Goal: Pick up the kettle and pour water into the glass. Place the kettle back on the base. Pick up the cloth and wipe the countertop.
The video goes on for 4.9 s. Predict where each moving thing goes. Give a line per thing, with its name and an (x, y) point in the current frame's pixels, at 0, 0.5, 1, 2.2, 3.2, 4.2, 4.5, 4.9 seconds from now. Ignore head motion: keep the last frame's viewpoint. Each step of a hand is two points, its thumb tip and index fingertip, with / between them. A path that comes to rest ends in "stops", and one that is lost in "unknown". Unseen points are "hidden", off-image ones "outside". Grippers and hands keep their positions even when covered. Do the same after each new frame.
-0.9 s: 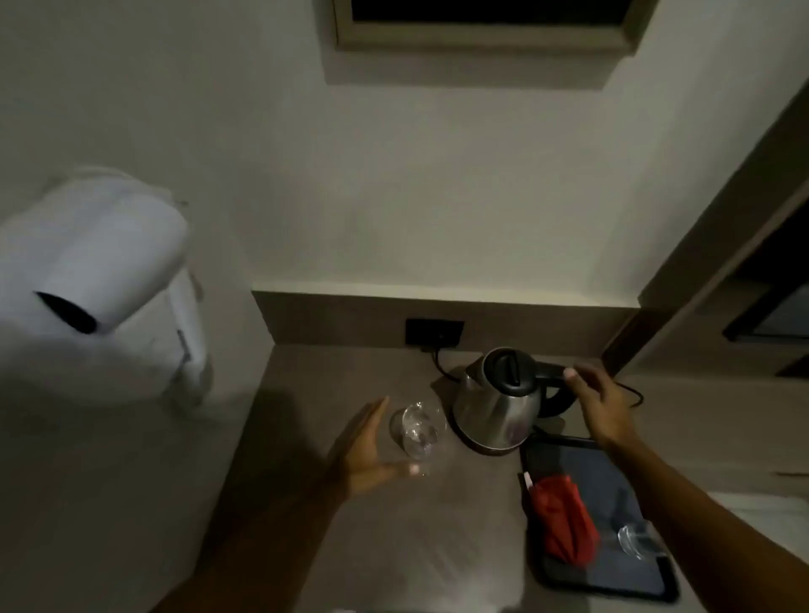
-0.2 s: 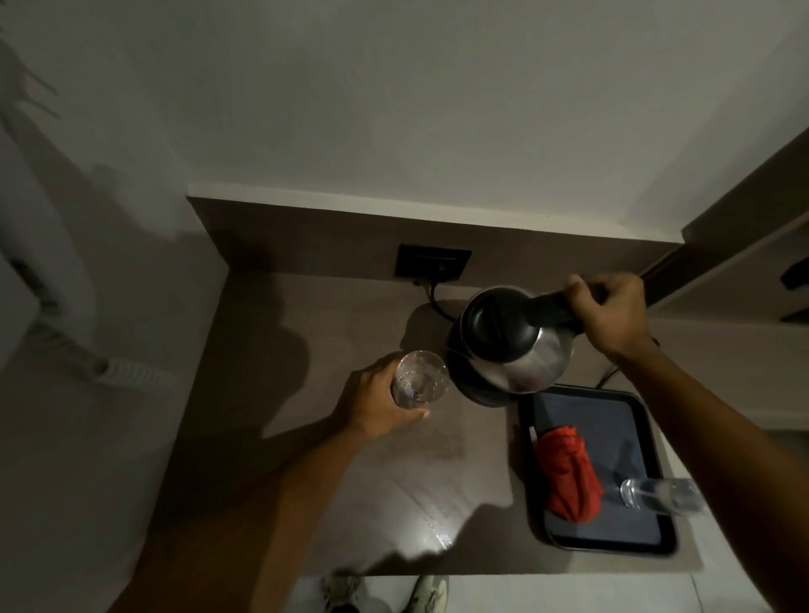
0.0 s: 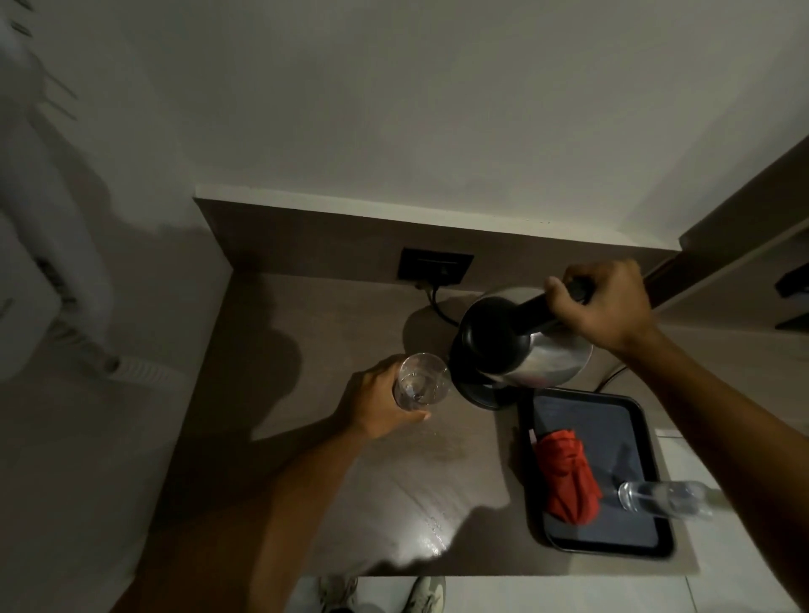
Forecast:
steel electric kettle: (525, 337) (538, 329) (557, 306) (569, 293) (508, 341) (520, 346) stops
red cloth: (568, 476) (568, 476) (568, 476) (568, 476) (568, 476) (554, 457) (565, 454) (477, 433)
left hand: (433, 415)/(412, 359) (431, 416)/(413, 360) (432, 418)/(414, 360) (431, 417)/(410, 356) (432, 418)/(413, 358) (431, 418)/(405, 348) (386, 419)/(341, 362) (302, 433)/(296, 401)
right hand: (548, 276)/(558, 304) (532, 278)/(568, 301) (543, 255)/(595, 273) (545, 232)/(600, 251) (588, 294)/(580, 322) (522, 468)/(557, 431) (569, 477)/(570, 461) (456, 448)/(487, 427)

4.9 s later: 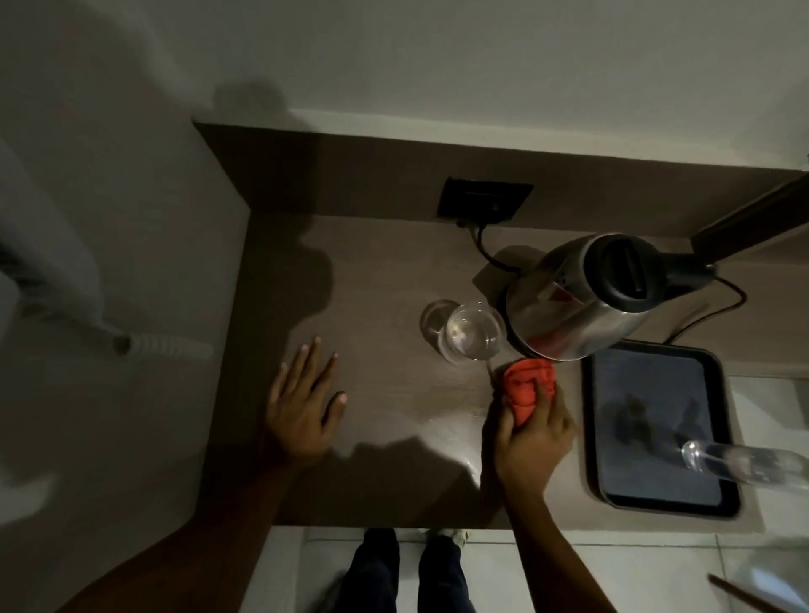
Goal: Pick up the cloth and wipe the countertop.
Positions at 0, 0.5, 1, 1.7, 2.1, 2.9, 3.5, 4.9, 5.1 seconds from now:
red cloth: (527, 388) (383, 434) (417, 413) (339, 503) (477, 449) (336, 493) (344, 498) (404, 481) (526, 442)
left hand: (342, 390)/(332, 356) (323, 388)/(328, 356) (328, 389)/(327, 357) (330, 389)/(330, 359) (337, 399)/(335, 369) (333, 392)/(330, 360) (351, 403)/(336, 357) stops
right hand: (506, 406)/(539, 383) (385, 473)/(382, 422) (406, 443)/(423, 418) (344, 507)/(330, 496) (472, 470)/(459, 445) (341, 480)/(336, 473) (379, 489)/(392, 450) (404, 484)/(408, 460) (527, 452)/(532, 429)

